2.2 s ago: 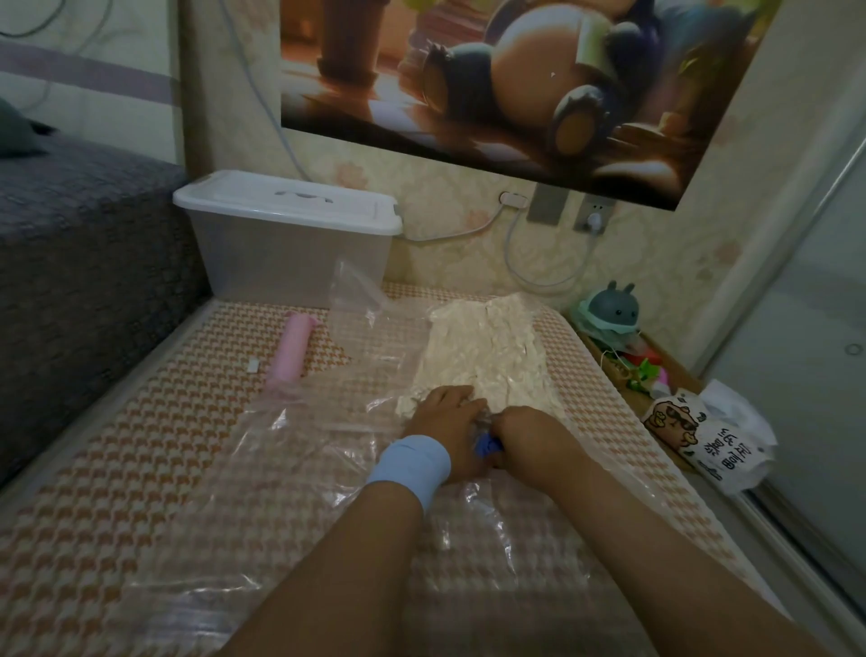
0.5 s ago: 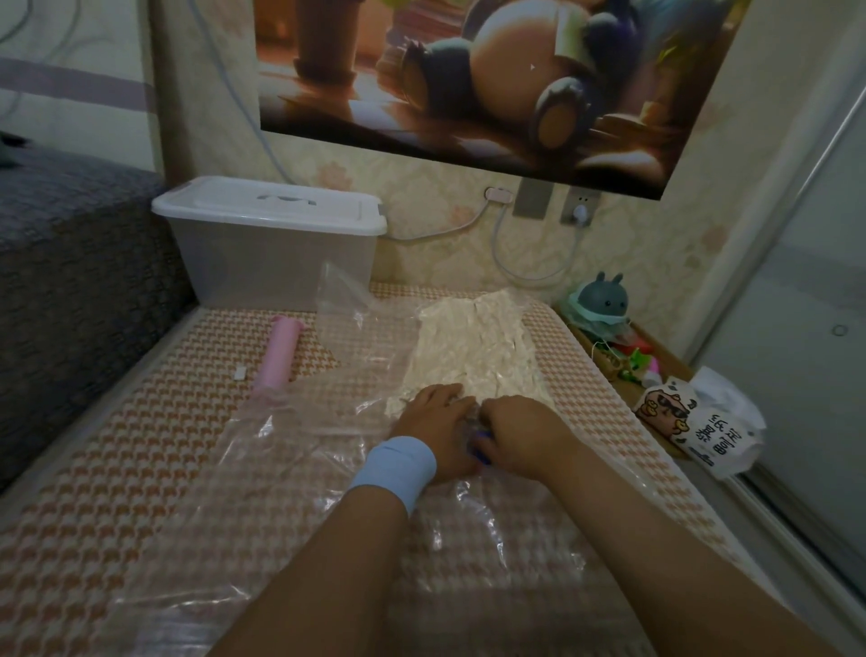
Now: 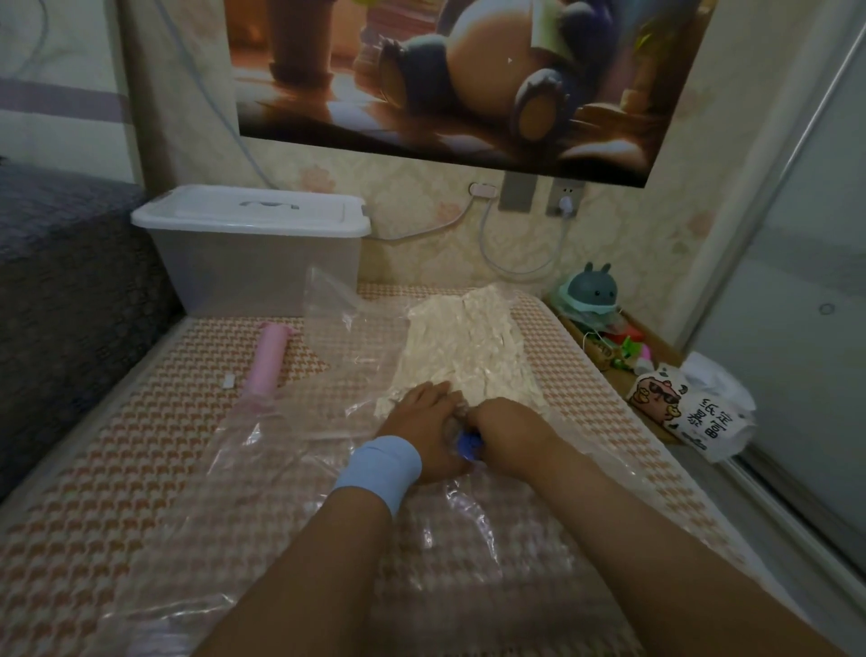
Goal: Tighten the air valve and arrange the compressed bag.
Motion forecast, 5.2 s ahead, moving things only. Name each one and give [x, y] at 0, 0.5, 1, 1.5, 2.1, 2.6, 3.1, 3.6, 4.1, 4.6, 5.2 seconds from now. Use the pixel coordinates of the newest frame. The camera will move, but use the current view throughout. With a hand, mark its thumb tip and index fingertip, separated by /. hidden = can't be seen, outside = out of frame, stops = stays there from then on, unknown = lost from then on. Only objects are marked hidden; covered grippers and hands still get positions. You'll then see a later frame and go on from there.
clear vacuum bag with cream fabric: [456, 373] [460, 375] [478, 417] [497, 398] [478, 363] [471, 365] [457, 360] [469, 367] [467, 370] [455, 377] [467, 377]
left hand: [478, 463]/[459, 382] [469, 455]/[449, 390] outside/[458, 533] [428, 427]/[443, 401] [481, 413]/[469, 386] [460, 386]/[462, 358] [417, 379]/[410, 348] [274, 375]/[237, 371] [318, 361]/[293, 332] [271, 371]/[268, 327] [468, 380]/[426, 368]
right hand: [473, 434]/[474, 425] [471, 428]/[473, 415] [531, 648]/[471, 513] [592, 417]/[583, 401] [535, 315]/[539, 324] [468, 392]/[471, 349] [433, 391]/[423, 359] [465, 449]/[444, 384] [394, 411]/[394, 348] [419, 397]/[423, 362] [535, 380]/[560, 338]

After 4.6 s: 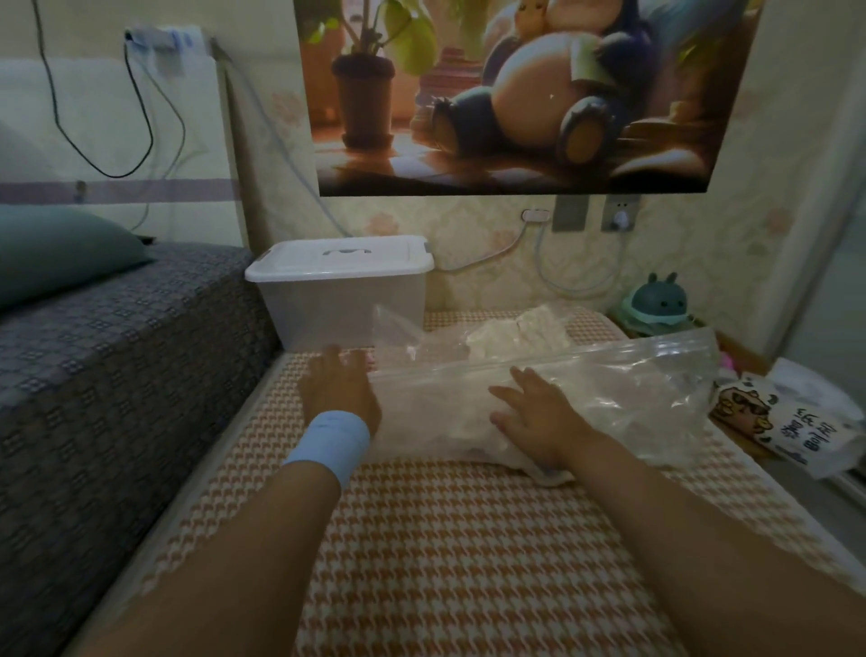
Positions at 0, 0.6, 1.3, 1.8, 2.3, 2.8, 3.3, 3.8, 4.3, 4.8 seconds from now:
clear vacuum bag with cream fabric: [521, 393] [524, 394] [522, 394] [530, 368] [490, 358] [466, 377] [474, 385] [472, 392] [471, 399] [490, 406]
blue valve cap: [549, 452] [549, 452] [549, 452] [549, 416] hidden hidden hidden hidden hidden hidden
left hand: [362, 393]/[358, 356] [534, 395]/[493, 387] [527, 410]/[511, 387] [548, 379]/[507, 358] [500, 395]/[478, 393] [488, 270]/[447, 248] [506, 373]/[447, 294] [514, 537]/[525, 434] [415, 482]/[412, 472] [461, 453]/[469, 426]
right hand: [489, 413]/[491, 380] [601, 394]/[622, 352] [606, 413]/[629, 423] [612, 316]/[602, 341] [526, 340]/[576, 288] [439, 383]/[503, 279] [497, 387]/[519, 316] [510, 389]/[503, 328] [512, 406]/[496, 335] [484, 508]/[456, 411]

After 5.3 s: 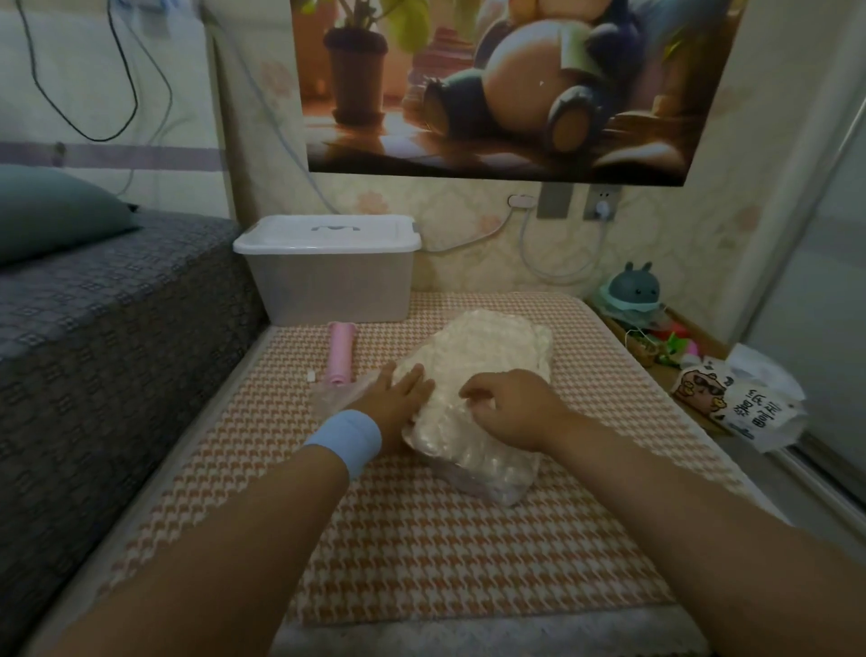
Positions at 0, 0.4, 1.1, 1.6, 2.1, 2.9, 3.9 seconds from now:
clear vacuum bag with cream fabric: [474, 396] [466, 408] [479, 452] [498, 462] [452, 479] [443, 525] [443, 525]
pink hand pump: [340, 354] [340, 354] [340, 354] [340, 354] [340, 354] [339, 334] [366, 336]
left hand: [421, 437]/[430, 376] [410, 417]/[423, 391] [456, 464]/[470, 398] [486, 453]/[470, 386] [433, 470]/[408, 384] [311, 363]/[328, 353] [305, 389]/[312, 372]
right hand: [470, 402]/[458, 386] [472, 426]/[470, 386] [490, 406]/[496, 374] [486, 421]/[485, 377] [429, 439]/[429, 391] [356, 356]/[351, 339] [393, 360]/[384, 347]

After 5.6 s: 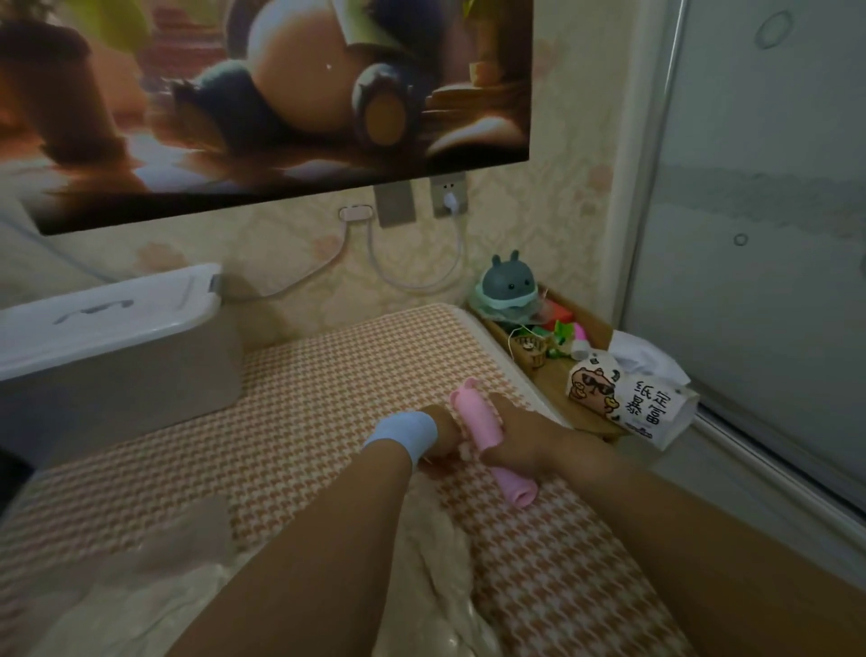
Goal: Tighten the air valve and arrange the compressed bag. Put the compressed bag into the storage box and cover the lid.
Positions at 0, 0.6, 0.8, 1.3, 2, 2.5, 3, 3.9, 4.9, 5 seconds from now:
pink hand pump: [491, 442] hidden hidden hidden hidden hidden hidden [402, 405] stops
translucent storage box: [115, 396] [115, 396] [115, 396] [128, 408] [214, 448] [217, 452] [196, 455] [240, 441] [222, 450] [215, 452]
white lid with gray handle: [95, 318] [95, 318] [95, 318] [101, 327] [184, 357] [196, 360] [184, 357] [223, 344] [200, 344] [192, 344]
left hand: [462, 442]/[458, 449] [180, 361]/[192, 342] [102, 381]/[86, 333] [108, 376]/[96, 331] [249, 360]/[247, 332] [257, 362]/[256, 333] [185, 370]/[173, 338] [37, 390]/[47, 412] [174, 410]/[169, 357] [156, 415]/[154, 362]
right hand: [482, 452]/[489, 395] [229, 384]/[231, 332] [162, 362]/[140, 319] [180, 340]/[152, 331] [288, 313]/[298, 298] [338, 306]/[354, 307] [193, 348]/[222, 303] [60, 426]/[94, 374] [180, 412]/[245, 332] [165, 416]/[235, 336]

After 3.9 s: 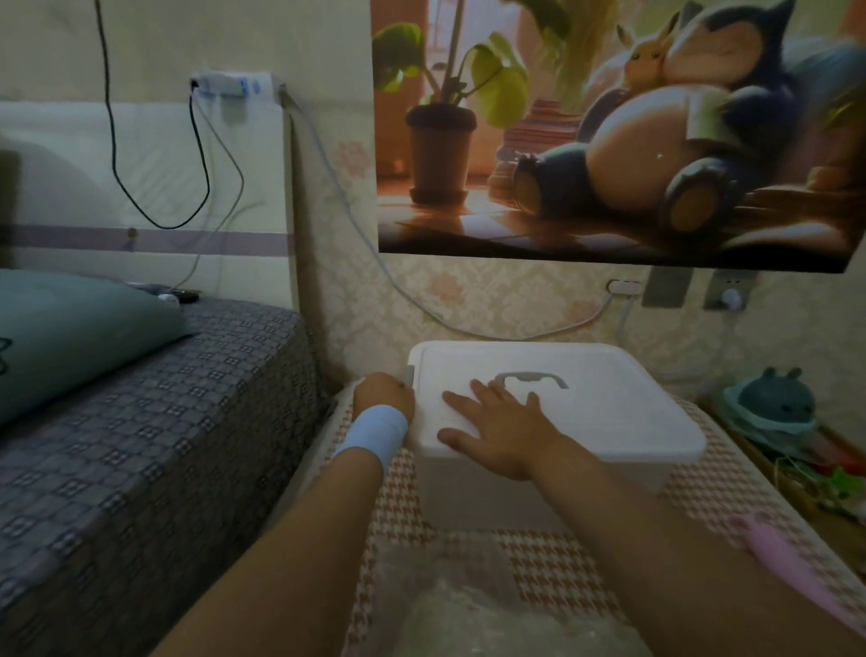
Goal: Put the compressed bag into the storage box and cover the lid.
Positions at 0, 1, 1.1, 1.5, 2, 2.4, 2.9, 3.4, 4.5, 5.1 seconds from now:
translucent storage box: [541, 490] [538, 496] [531, 495] [464, 479] [485, 461] [485, 461] [485, 461] [485, 461] [503, 446] [494, 441]
white lid with gray handle: [541, 393] [538, 392] [531, 390] [468, 383] [488, 355] [582, 388] [581, 382] [754, 401] [733, 499] [733, 499]
left hand: [406, 386]/[400, 404] [524, 449]/[507, 394] [506, 446]/[493, 393] [451, 447]/[445, 386] [441, 378]/[449, 347] [524, 398]/[488, 382] [535, 403]/[514, 377] [719, 399]/[687, 355] [532, 433]/[499, 418] [513, 435]/[517, 398]
right hand: [442, 430]/[449, 388] [539, 455]/[569, 390] [525, 453]/[559, 391] [506, 446]/[509, 393] [514, 384]/[530, 378] [576, 439]/[551, 419] [630, 413]/[658, 385] [821, 430]/[827, 430] [553, 487]/[555, 455] [606, 478]/[606, 408]

